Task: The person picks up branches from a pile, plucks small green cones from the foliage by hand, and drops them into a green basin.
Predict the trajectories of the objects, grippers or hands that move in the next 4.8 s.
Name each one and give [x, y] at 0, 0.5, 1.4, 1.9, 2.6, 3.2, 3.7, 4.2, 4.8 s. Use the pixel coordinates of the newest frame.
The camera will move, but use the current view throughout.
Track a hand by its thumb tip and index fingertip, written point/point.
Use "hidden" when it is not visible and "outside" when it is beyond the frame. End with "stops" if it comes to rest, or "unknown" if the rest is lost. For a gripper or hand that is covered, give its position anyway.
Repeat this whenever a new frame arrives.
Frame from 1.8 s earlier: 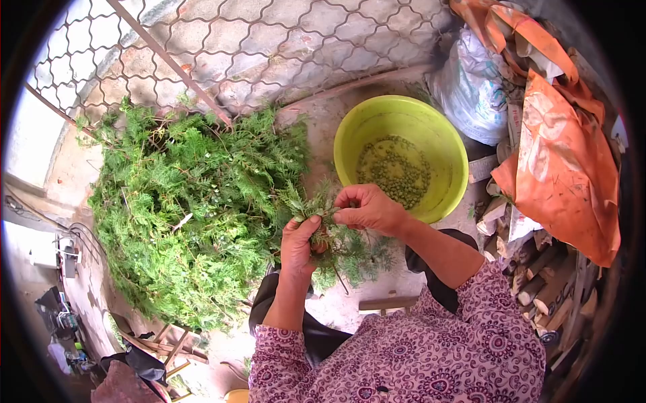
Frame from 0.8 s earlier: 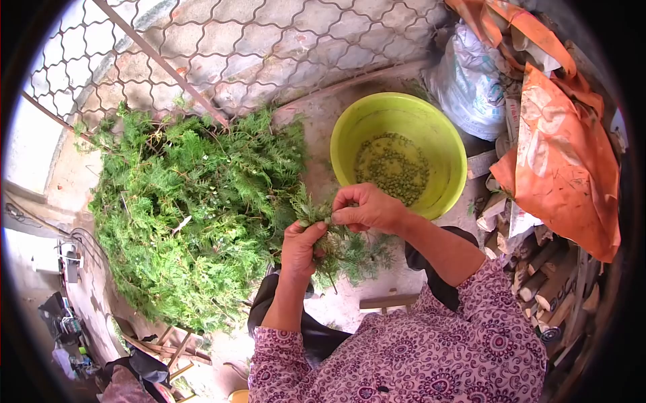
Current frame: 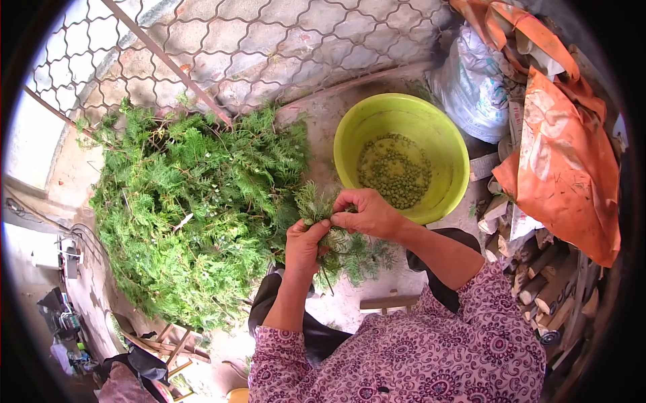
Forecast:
small cypress sprig with cones: [320, 220] [328, 224] [331, 228] [330, 226] [333, 229] [328, 227] [317, 226] stops
left hand: [327, 220]/[325, 216] [334, 231]/[332, 221] [330, 226]/[330, 221] [331, 227]/[332, 219] [333, 230]/[333, 220] [332, 231]/[333, 222] [316, 218]/[316, 214] [325, 225]/[326, 218] [323, 224]/[322, 216]
right hand: [335, 219]/[338, 217] [360, 185]/[357, 187] [351, 213]/[347, 205] [351, 206]/[349, 201] [351, 189]/[349, 187] [344, 222]/[347, 220] [355, 191]/[355, 187] [338, 226]/[343, 220] [344, 209]/[342, 209]

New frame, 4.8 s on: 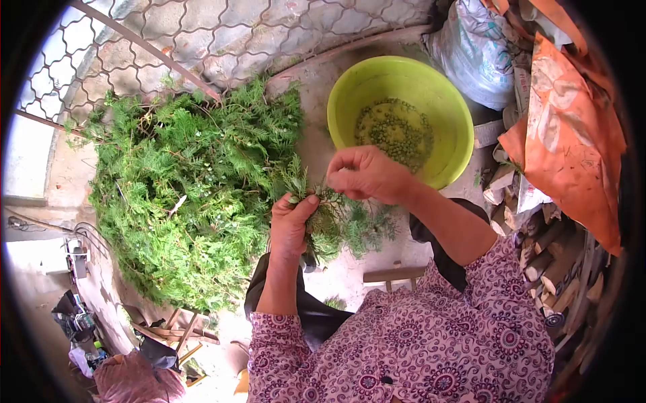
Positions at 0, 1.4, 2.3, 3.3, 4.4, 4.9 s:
small cypress sprig with cones: [311, 201] [328, 198] [331, 204] [192, 262] hidden hidden
fan-shaped cypress sprig: hidden hidden hidden [316, 235] [316, 235] [293, 228]
left hand: [314, 198]/[312, 190] [342, 198]/[344, 196] [345, 206]/[349, 200] [195, 275]/[201, 274] [253, 242]/[236, 229] [243, 232]/[226, 221]
right hand: [334, 181]/[332, 181] [336, 189]/[340, 186] [339, 193]/[339, 190] [430, 113]/[426, 107] [341, 242]/[342, 238] [306, 257]/[308, 250]

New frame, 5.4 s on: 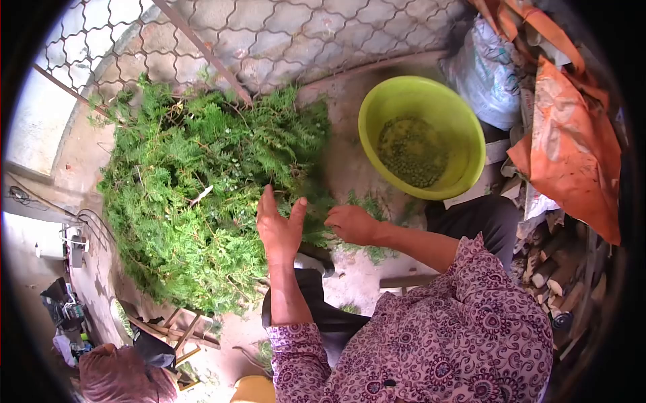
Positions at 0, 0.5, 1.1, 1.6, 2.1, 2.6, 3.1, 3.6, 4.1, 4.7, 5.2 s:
fan-shaped cypress sprig: [315, 217] [282, 210] [271, 224] [254, 172] hidden hidden hidden hidden hidden hidden hidden
thin-stemmed cypress sprig: hidden hidden hidden hidden [305, 212] [299, 203] [295, 197] [281, 199] [277, 191] [230, 271] hidden
left hand: [300, 201]/[268, 189] [223, 199]/[231, 189] [231, 200]/[241, 189] [261, 192]/[247, 184] [238, 209]/[242, 198] [246, 204]/[251, 195] [266, 202]/[260, 195] [304, 192]/[308, 191] [258, 190]/[263, 178] [259, 187]/[248, 180] [257, 193]/[256, 184]
right hand: [338, 229]/[331, 227] [351, 258]/[347, 247] [307, 219]/[300, 188] [257, 213]/[255, 209] [319, 219]/[325, 217] [306, 199]/[309, 190] [306, 191]/[306, 190] [298, 207]/[289, 207] [301, 221]/[295, 208] [251, 277]/[245, 272] [380, 244]/[382, 237]

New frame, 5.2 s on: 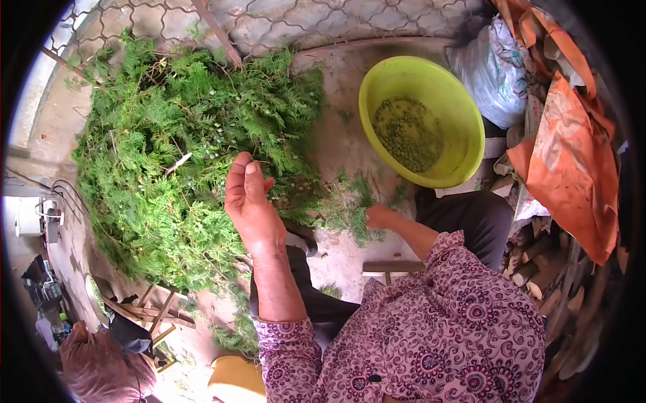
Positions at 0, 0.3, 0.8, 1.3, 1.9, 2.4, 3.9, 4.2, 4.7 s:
leafy cypress branch with cones: hidden hidden [307, 91] [307, 91] [307, 91] [302, 138] [328, 176] [353, 191] [376, 174]
left hand: [250, 167]/[248, 155] [255, 163]/[255, 152] [272, 225]/[276, 208] [280, 217]/[284, 202] [274, 220]/[283, 208] [280, 217]/[288, 208] [297, 185]/[287, 174] [372, 185]/[369, 168] [360, 144]/[363, 148]
right hand: [368, 227]/[370, 220] [355, 215]/[358, 208] [346, 139]/[351, 131] [342, 120]/[344, 117] [291, 111]/[304, 110] [303, 178]/[309, 178] [359, 166]/[345, 163] [390, 195]/[367, 190] [417, 104]/[393, 114]

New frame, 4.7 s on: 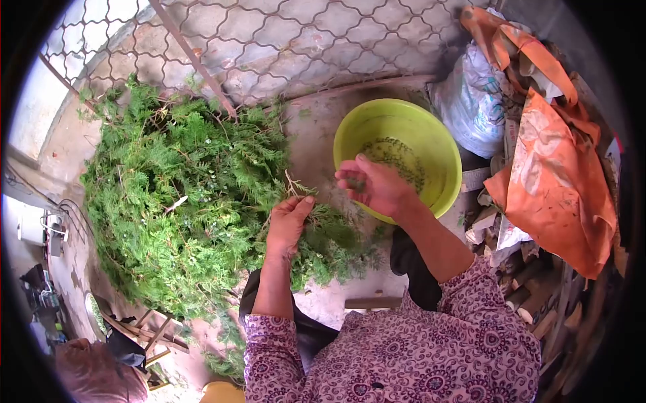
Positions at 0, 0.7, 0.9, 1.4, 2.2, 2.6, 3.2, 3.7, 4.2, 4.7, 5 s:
leafy cypress branch with cones: [321, 222] [317, 221] [315, 226] [314, 230] [318, 230] [320, 228] [327, 225] [324, 224] [308, 228] [314, 225] [313, 225]
left hand: [311, 197]/[315, 199] [342, 211]/[330, 194] [331, 207]/[321, 194] [305, 195]/[303, 192] [323, 201]/[321, 201] [326, 211]/[326, 218] [328, 237]/[328, 244] [312, 199]/[320, 202] [268, 196]/[287, 208] [280, 189]/[300, 194] [303, 197]/[304, 193]
right hand: [361, 157]/[343, 167] [349, 161]/[324, 178] [340, 164]/[320, 177] [324, 219]/[328, 207] [330, 214]/[332, 202] [352, 198]/[348, 197] [336, 195]/[330, 199] [335, 201]/[329, 183] [383, 157]/[381, 142] [327, 222]/[322, 210] [334, 212]/[337, 206]

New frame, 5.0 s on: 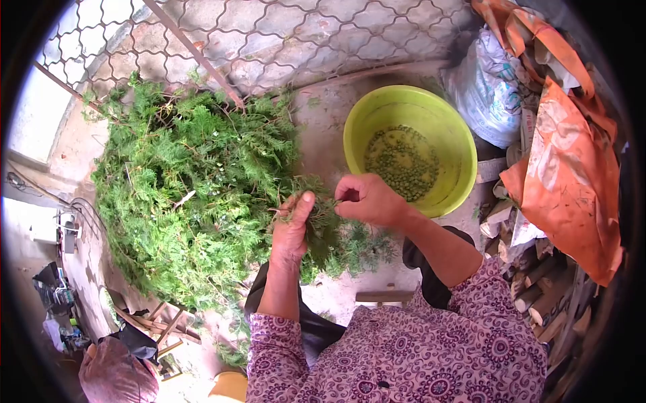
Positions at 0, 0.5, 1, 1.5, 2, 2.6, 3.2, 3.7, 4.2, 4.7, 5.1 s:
leafy cypress branch with cones: [317, 224] [331, 222] [314, 225] [331, 225] [330, 227] [317, 220] [322, 212] [338, 222] [338, 231] [334, 233] [343, 236]
left hand: [307, 193]/[309, 189] [331, 204]/[325, 199] [308, 215]/[304, 206] [320, 211]/[324, 201] [320, 215]/[326, 204] [290, 194]/[300, 207] [303, 185]/[320, 178] [328, 206]/[326, 196] [328, 226]/[326, 213] [320, 215]/[317, 210] [322, 220]/[309, 223]
right hand: [340, 209]/[343, 202] [344, 192]/[345, 187] [384, 167]/[383, 161] [343, 212]/[334, 195] [342, 221]/[340, 210] [386, 169]/[384, 153] [336, 220]/[329, 200] [337, 207]/[341, 202] [337, 216]/[339, 215] [335, 208]/[329, 207] [332, 223]/[338, 222]

